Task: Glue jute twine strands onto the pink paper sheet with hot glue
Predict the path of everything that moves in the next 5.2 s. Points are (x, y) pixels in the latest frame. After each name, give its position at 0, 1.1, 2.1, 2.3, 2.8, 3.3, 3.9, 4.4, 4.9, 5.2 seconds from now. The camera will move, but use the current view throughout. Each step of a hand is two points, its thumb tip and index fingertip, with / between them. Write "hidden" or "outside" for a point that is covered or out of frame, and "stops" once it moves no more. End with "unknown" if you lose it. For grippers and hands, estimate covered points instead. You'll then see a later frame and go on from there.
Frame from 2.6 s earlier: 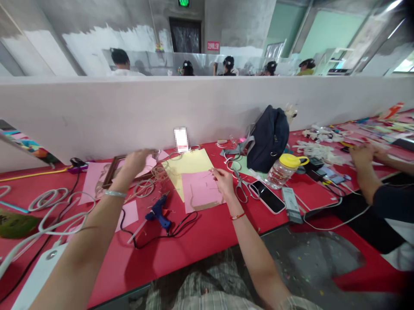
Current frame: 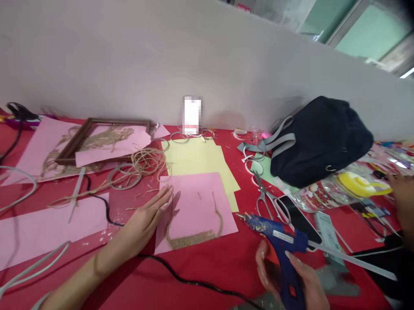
blue hot glue gun: (282, 244) (259, 229) (235, 226) (234, 225) (233, 226) (235, 226) (234, 226) (234, 224) (237, 227) (239, 228)
left hand: (166, 207)/(175, 190) (178, 183)/(185, 176) (178, 207)/(188, 193) stops
right hand: (280, 251)/(263, 247) (253, 231)/(243, 240) (230, 226)/(235, 243) (229, 228)/(235, 242) (227, 229)/(234, 242) (228, 229)/(238, 246) (227, 228)/(239, 249) (228, 226)/(240, 248) (231, 229)/(247, 253) (231, 228)/(248, 255)

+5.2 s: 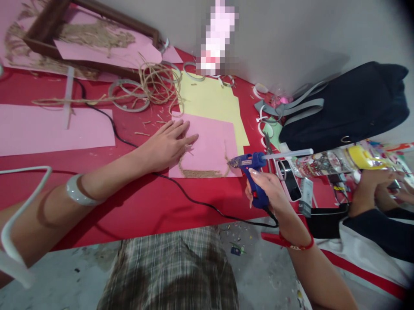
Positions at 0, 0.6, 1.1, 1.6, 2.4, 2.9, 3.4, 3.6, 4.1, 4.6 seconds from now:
blue hot glue gun: (254, 166) (255, 168) (257, 170) (257, 174) (257, 172) (254, 173) (255, 171) (256, 170) (254, 165) (281, 171)
right hand: (246, 166)/(251, 190) (247, 169)/(253, 194) (249, 171)/(257, 198) (250, 175)/(256, 203) (252, 170)/(256, 197) (248, 174)/(257, 200) unknown

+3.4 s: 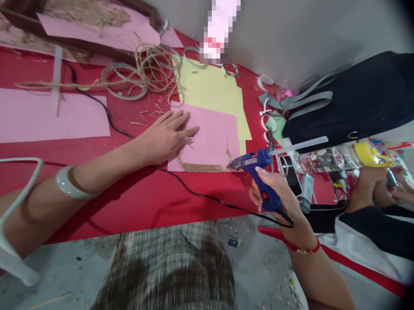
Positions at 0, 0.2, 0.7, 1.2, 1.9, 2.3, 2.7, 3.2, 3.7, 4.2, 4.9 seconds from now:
blue hot glue gun: (258, 166) (259, 165) (257, 159) (286, 166) (313, 171) (267, 174) (156, 104) (158, 111) stops
short jute twine strand: hidden hidden hidden hidden hidden hidden hidden (169, 103) (256, 155) (236, 158) (233, 159)
left hand: (187, 140)/(198, 130) (187, 140)/(199, 131) (186, 141)/(197, 130) (186, 139)/(197, 130) (186, 138)/(196, 129) (164, 79)/(177, 79) unknown

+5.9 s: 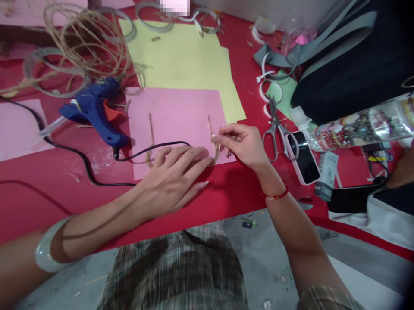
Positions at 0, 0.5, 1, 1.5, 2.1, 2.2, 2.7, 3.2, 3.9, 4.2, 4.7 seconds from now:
left hand: (205, 179)/(210, 160) (207, 179)/(213, 162) (210, 178)/(215, 157) (211, 175)/(216, 156) (212, 173)/(217, 151) (212, 173)/(216, 151) (213, 168)/(218, 151) (213, 132)/(213, 135) stops
right hand: (212, 137)/(216, 139) (208, 139)/(215, 140) (209, 139)/(214, 140) (210, 140)/(213, 141) (207, 140)/(208, 140) (207, 140)/(208, 140) (208, 140)/(208, 140) (208, 140)/(210, 140) (210, 144)/(223, 141) stops

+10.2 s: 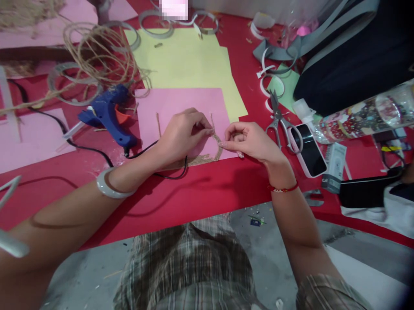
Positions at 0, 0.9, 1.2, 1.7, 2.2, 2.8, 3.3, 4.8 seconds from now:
gray-handled scissors: (279, 121) (279, 121) (279, 121) (279, 121) (279, 121) (279, 121) (279, 121) (256, 157)
right hand: (215, 147)/(226, 143) (219, 147)/(224, 151) (219, 146)/(225, 151) (217, 146)/(225, 151) (215, 149)/(226, 152) (217, 154)/(226, 156) (212, 158)/(224, 157) (249, 172)/(268, 165)

